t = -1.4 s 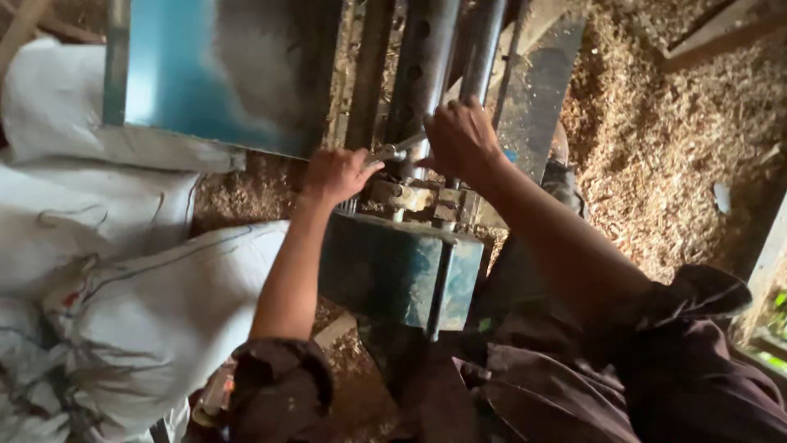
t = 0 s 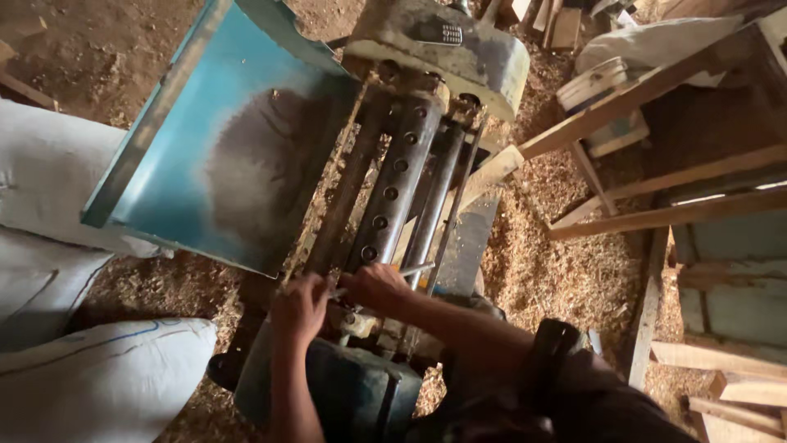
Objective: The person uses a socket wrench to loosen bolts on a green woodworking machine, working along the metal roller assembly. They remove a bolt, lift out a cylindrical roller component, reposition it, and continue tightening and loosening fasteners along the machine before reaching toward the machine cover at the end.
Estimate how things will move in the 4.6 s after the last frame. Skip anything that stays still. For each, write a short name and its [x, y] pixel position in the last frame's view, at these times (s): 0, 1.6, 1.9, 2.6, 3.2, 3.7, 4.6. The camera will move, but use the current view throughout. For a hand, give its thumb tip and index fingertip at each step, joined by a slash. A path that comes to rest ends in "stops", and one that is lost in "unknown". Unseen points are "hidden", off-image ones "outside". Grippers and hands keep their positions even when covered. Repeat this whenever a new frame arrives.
metal T-handle socket wrench: [379, 281] [370, 283] [382, 279] [406, 251] [397, 249] [398, 253] [397, 261]
right hand: [345, 293]/[352, 289] [357, 284]/[361, 270] [374, 286]/[371, 277] [396, 255]/[402, 248] [390, 257]/[388, 254] [398, 257]/[393, 256] [394, 260]/[386, 260]

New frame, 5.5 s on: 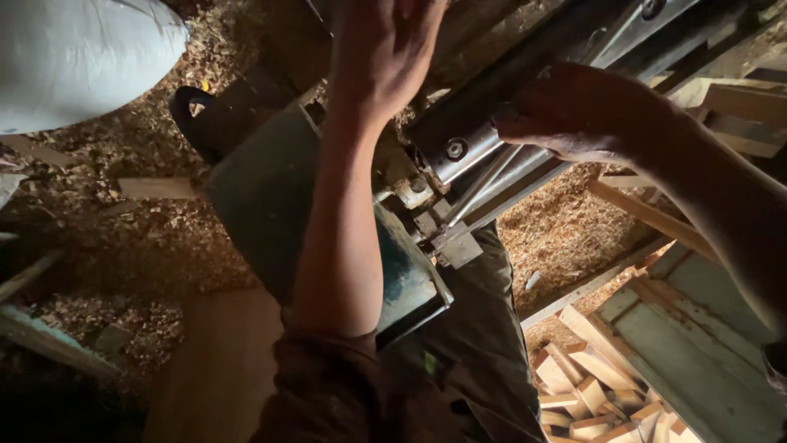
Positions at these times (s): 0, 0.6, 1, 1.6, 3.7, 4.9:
metal T-handle socket wrench: [541, 123] [520, 127] [522, 132] [645, 43] [503, 41] [506, 103]
left hand: outside outside outside/[444, 21] outside [461, 20]/[467, 1] [463, 66]/[437, 59]
right hand: [537, 131]/[503, 130] [506, 126]/[506, 117] [518, 127]/[508, 120] [580, 73]/[595, 33] [538, 68]/[571, 67] [486, 117]/[494, 98]

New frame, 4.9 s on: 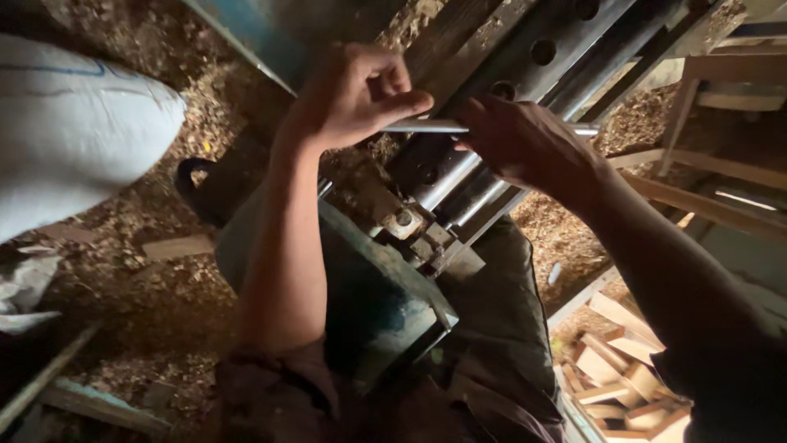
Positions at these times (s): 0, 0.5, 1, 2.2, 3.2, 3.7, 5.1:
metal T-handle socket wrench: [473, 127] [475, 130] [500, 122] [458, 111] [462, 118] [464, 121] [571, 26]
left hand: [424, 105]/[400, 103] [452, 100]/[417, 93] [468, 100]/[427, 93] [424, 109]/[410, 102] [433, 83]/[432, 82] [406, 95]/[397, 100] [489, 84]/[472, 66]
right hand: [457, 143]/[462, 124] [471, 149]/[469, 121] [488, 143]/[488, 128] [503, 135]/[529, 126] [466, 128]/[515, 142] [424, 135]/[421, 107] [532, 61]/[521, 39]

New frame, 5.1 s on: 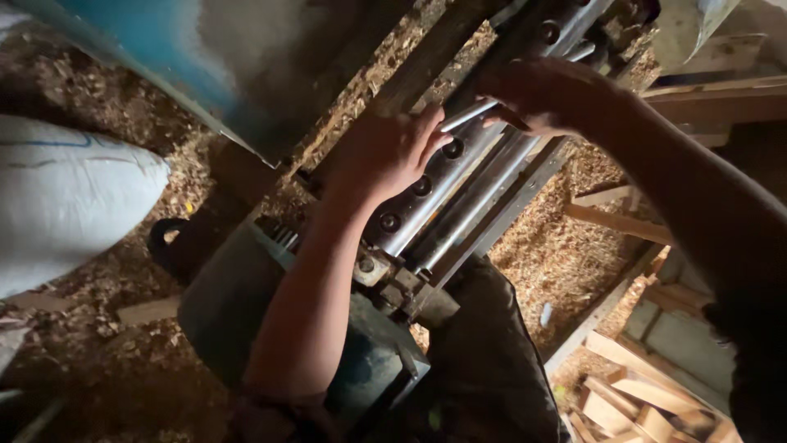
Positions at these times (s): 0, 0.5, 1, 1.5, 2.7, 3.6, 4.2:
metal T-handle socket wrench: [510, 92] [500, 107] [475, 86] [475, 81] [531, 56] [523, 76] [531, 68]
left hand: [441, 144]/[425, 129] [463, 121]/[420, 109] [434, 65]/[405, 73] [439, 49]/[420, 56] [419, 87]/[397, 91] [414, 56]/[377, 74] [469, 125]/[442, 114]
right hand: [481, 122]/[470, 104] [487, 123]/[497, 98] [467, 115]/[491, 72] unknown

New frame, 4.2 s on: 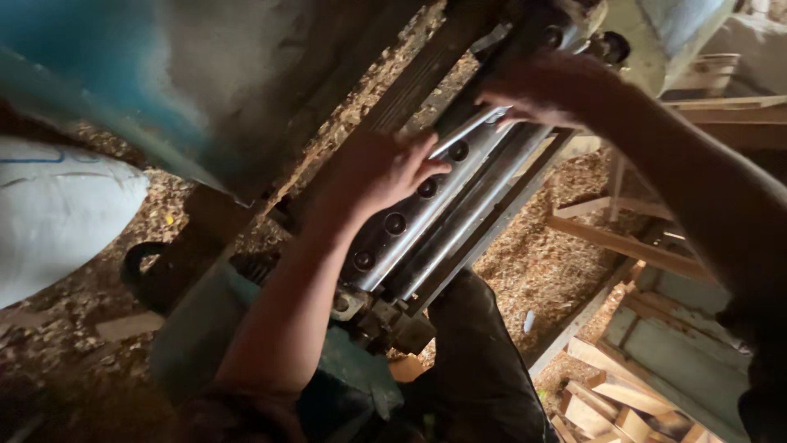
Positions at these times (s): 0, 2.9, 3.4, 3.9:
metal T-handle socket wrench: [507, 105] [486, 73] [467, 94] [457, 125]
left hand: [445, 164]/[419, 151] [462, 87]/[447, 64] [434, 112]/[408, 85] [403, 208]/[388, 170]

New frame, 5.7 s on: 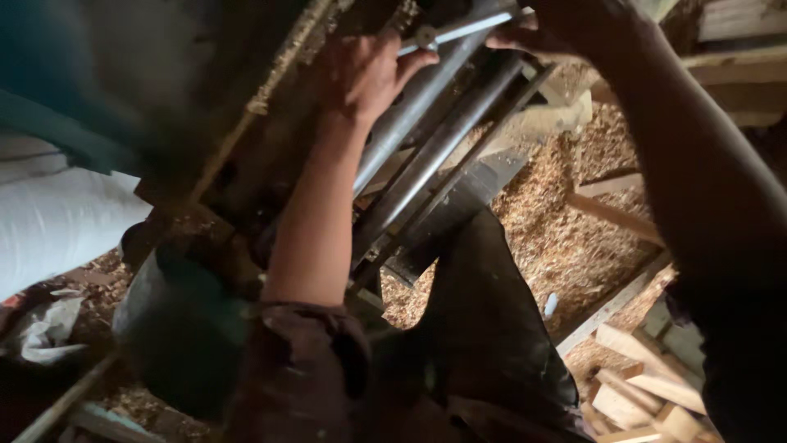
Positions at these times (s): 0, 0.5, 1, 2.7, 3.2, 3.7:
metal T-handle socket wrench: [428, 39] [430, 40] [433, 40] [477, 7] [476, 0] outside

